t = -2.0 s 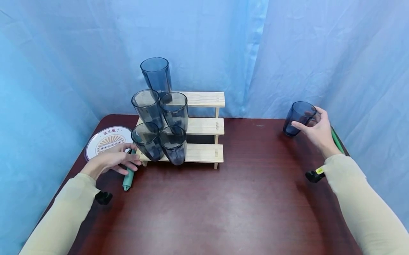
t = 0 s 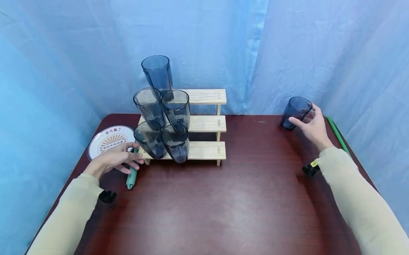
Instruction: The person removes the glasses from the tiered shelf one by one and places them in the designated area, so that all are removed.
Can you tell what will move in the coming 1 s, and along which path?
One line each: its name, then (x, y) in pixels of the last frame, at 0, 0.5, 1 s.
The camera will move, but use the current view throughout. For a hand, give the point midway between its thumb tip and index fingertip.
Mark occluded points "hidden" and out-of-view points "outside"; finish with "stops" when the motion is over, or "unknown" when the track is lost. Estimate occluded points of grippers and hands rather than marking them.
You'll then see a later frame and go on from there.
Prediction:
right hand: (303, 110) (300, 87) (235, 65)

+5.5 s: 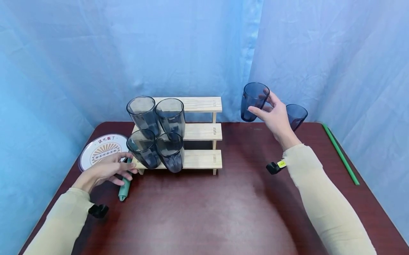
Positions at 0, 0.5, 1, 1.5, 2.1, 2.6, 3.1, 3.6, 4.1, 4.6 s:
blue translucent glass: (254, 101) (256, 119) stops
right hand: (260, 98) (261, 115) (261, 118) (261, 120) (261, 120) (262, 119) (265, 104) (214, 103) (190, 107) (185, 110)

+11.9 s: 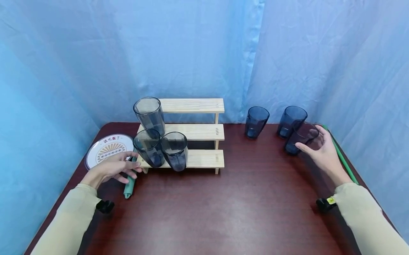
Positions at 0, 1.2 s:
right hand: (310, 134) (193, 95)

